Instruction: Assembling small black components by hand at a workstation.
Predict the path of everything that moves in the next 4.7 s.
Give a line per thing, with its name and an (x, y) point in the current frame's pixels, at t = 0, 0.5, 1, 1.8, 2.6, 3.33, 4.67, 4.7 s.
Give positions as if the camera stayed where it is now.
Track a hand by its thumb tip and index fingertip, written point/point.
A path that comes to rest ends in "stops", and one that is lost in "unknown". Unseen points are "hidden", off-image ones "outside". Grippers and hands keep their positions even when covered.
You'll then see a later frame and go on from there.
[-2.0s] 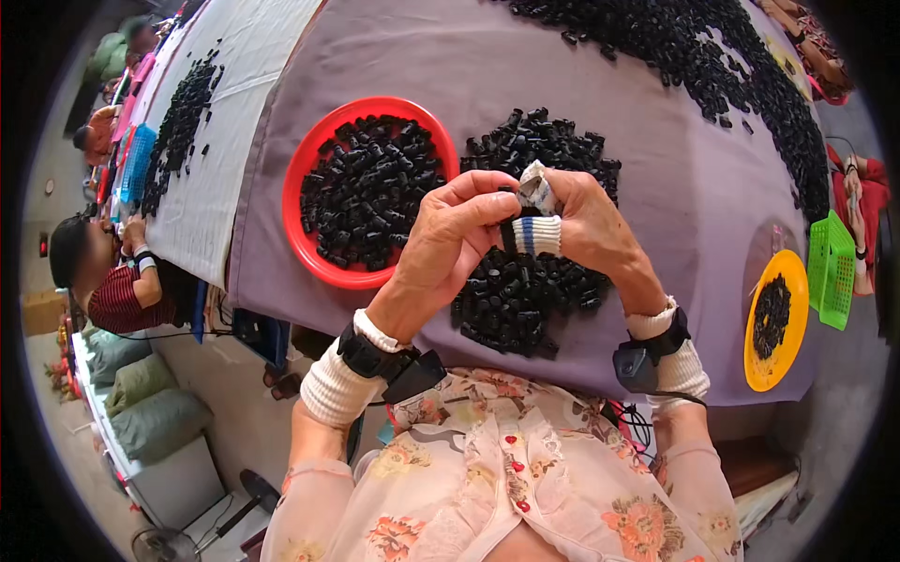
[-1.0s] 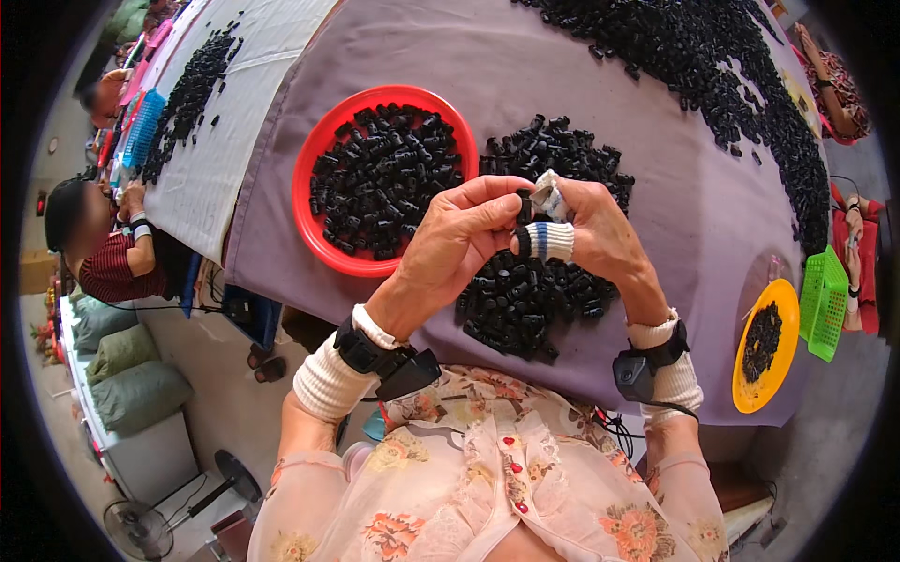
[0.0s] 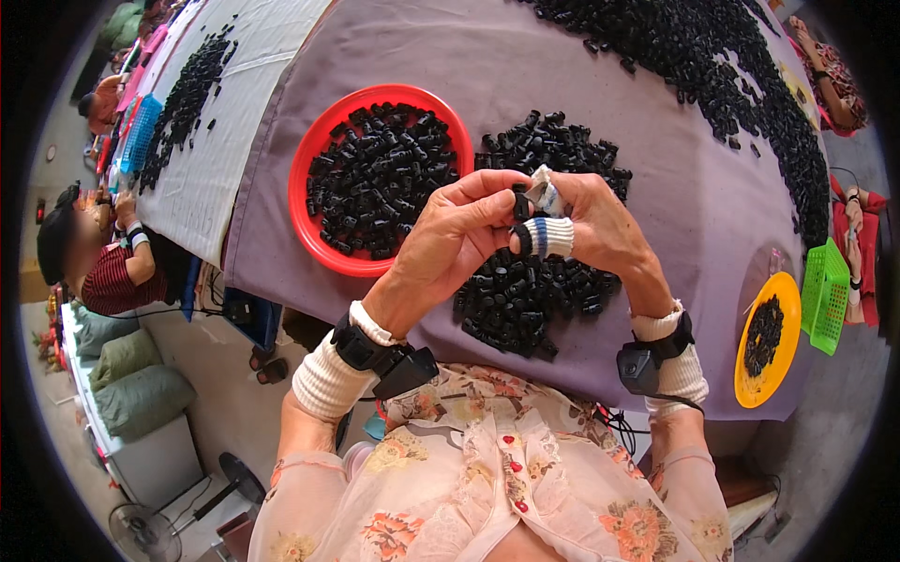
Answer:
small black plastic component: (520, 204) (521, 205) (524, 206) (499, 203) hidden hidden hidden hidden
left hand: (502, 189)/(523, 178) (499, 188)/(525, 179) (508, 186)/(529, 179) (489, 192)/(501, 179) (453, 177)/(453, 165) (524, 202)/(521, 189) (483, 169)/(495, 154) (480, 167)/(495, 154)
right hand: (513, 239)/(536, 216) (514, 240)/(535, 215) (518, 234)/(538, 215) (525, 230)/(552, 218) (590, 196)/(589, 202) (564, 204)/(567, 206) (510, 193)/(521, 176) (508, 193)/(519, 176)

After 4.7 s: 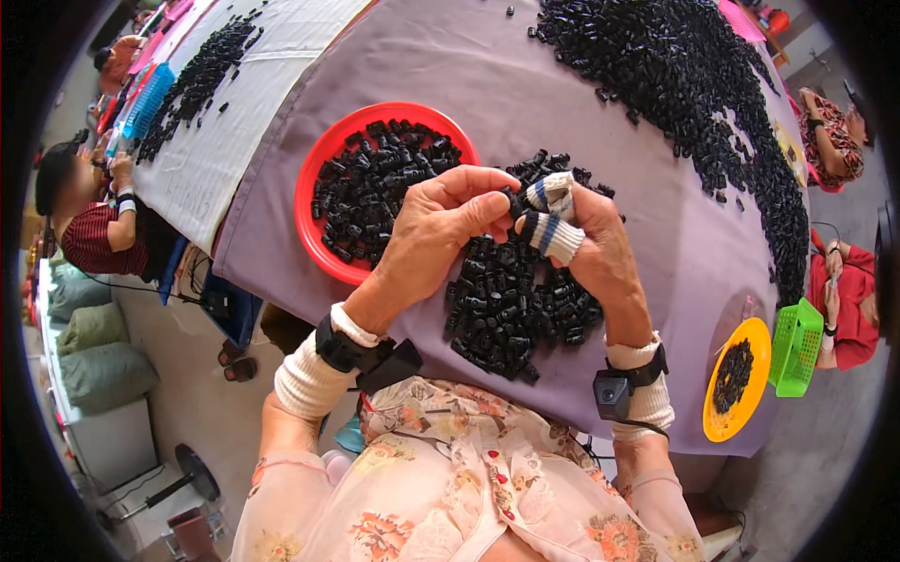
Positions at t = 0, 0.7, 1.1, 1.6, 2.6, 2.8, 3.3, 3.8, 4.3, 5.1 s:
small black plastic component: (515, 204) (513, 216) (513, 222) (519, 224) (525, 232) (524, 233) (526, 233) (523, 236) stops
left hand: (500, 196)/(512, 186) (493, 196)/(514, 190) (494, 203)/(514, 196) (503, 206)/(526, 201) (511, 213)/(529, 212) (512, 214)/(528, 211) (514, 213)/(530, 213) (511, 218)/(526, 216) stops
right hand: (520, 224)/(530, 210) (501, 254)/(523, 228) (502, 256)/(521, 233) (504, 258)/(517, 235) (513, 267)/(527, 245) (511, 264)/(522, 247) (515, 263)/(536, 248) (509, 269)/(523, 250) stops

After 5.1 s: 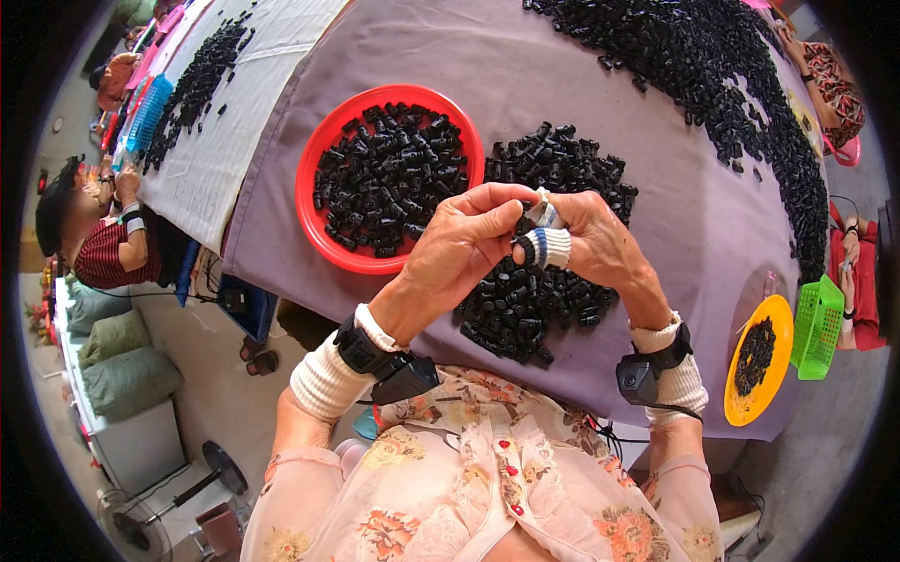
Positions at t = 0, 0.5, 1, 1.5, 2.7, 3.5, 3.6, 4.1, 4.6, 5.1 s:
left hand: (509, 199)/(531, 194) (510, 201)/(532, 193) (513, 204)/(523, 195) (391, 156)/(399, 145) (514, 203)/(520, 177) (490, 184)/(517, 172) (494, 185)/(519, 173) (497, 187)/(526, 176) (503, 192)/(530, 183) (504, 193)/(530, 188)
right hand: (513, 250)/(526, 232) (515, 258)/(537, 243) (516, 246)/(529, 233) (549, 212)/(559, 220) (536, 220)/(545, 207) (510, 241)/(530, 214) (508, 243)/(528, 214) (509, 248)/(527, 221) (511, 247)/(526, 222) (509, 248)/(519, 227)

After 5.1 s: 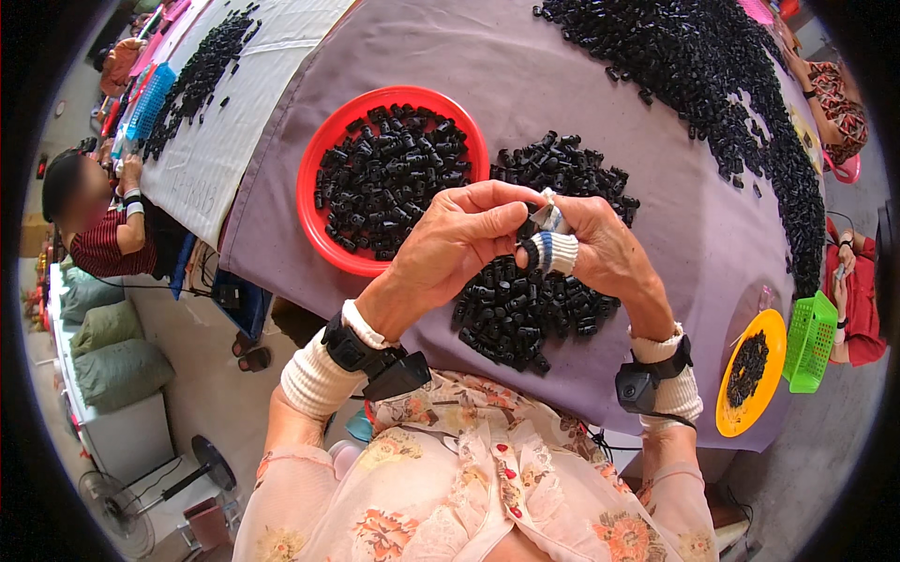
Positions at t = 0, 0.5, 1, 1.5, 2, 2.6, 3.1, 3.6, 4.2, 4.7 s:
small black plastic component: (530, 221) (529, 221) (527, 224) (526, 222) (523, 213) (523, 223) (522, 224) (522, 226) (508, 214) hidden
left hand: (511, 202)/(536, 197) (510, 201)/(537, 196) (509, 205)/(534, 201) (509, 207)/(535, 201) (521, 209)/(533, 201) (503, 206)/(526, 200) (502, 209)/(525, 202) (504, 212)/(526, 205) (501, 218)/(516, 202) (380, 166)/(381, 152)
right hand: (514, 257)/(523, 236) (517, 257)/(534, 238) (513, 261)/(528, 238) (516, 264)/(529, 246) (518, 247)/(536, 235) (512, 257)/(528, 234) (509, 260)/(522, 238) (509, 264)/(521, 244) (517, 247)/(536, 235) (562, 226)/(584, 232)

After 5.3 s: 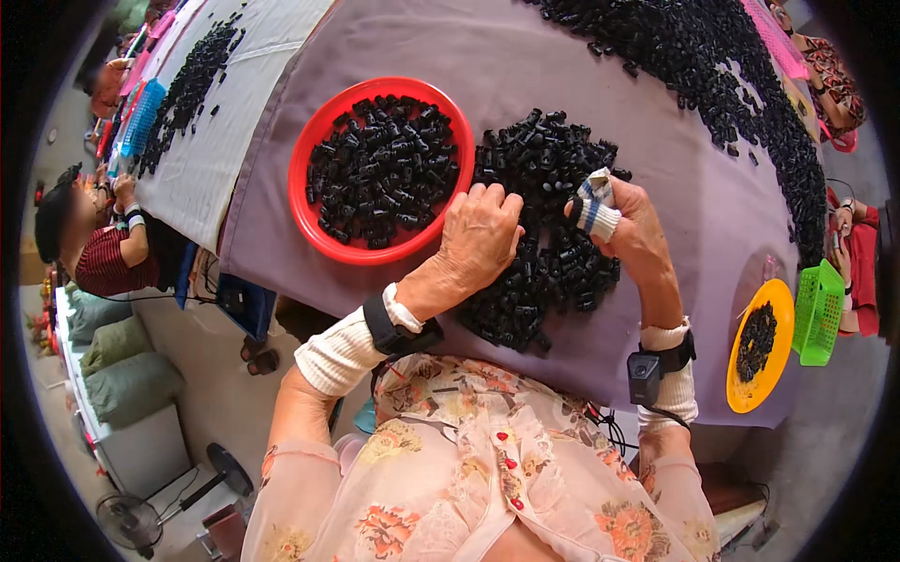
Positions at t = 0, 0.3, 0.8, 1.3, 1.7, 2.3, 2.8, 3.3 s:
left hand: (518, 228)/(509, 212) (520, 209)/(526, 188) (504, 200)/(511, 180) (502, 181)/(512, 182) (497, 183)/(511, 181) (494, 181)/(514, 179) (486, 176)/(512, 172) (487, 177)/(511, 171)
right hand: (567, 206)/(578, 213) (558, 207)/(562, 215) (524, 196)/(530, 177) (529, 189)/(532, 177) (533, 192)/(532, 181) (533, 188)/(536, 185) (529, 199)/(537, 195) (504, 227)/(521, 213)

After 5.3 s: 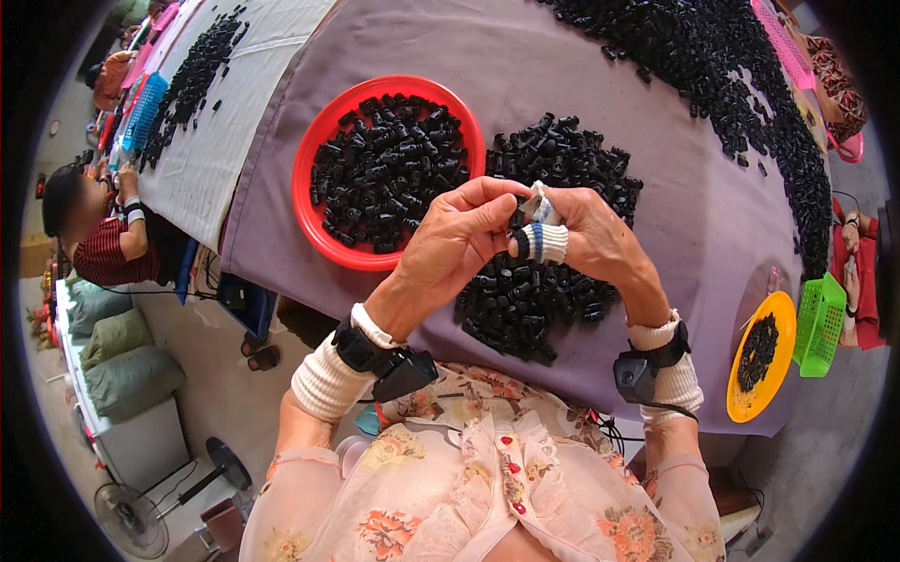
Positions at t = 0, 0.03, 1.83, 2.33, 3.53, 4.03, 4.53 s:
small black plastic component: (519, 212) (519, 212) (521, 214) (522, 214) (525, 210) (507, 207) (487, 204)
left hand: (503, 193)/(525, 191) (504, 192)/(526, 191) (507, 193)/(523, 192) (507, 195)/(523, 194) (507, 193)/(528, 189) (449, 189)/(461, 177) (468, 184)/(498, 174)
right hand: (511, 244)/(526, 226) (511, 244)/(526, 226) (510, 245)/(532, 228) (512, 245)/(523, 230) (517, 246)/(533, 230) (546, 223)/(566, 212) (503, 250)/(528, 231)

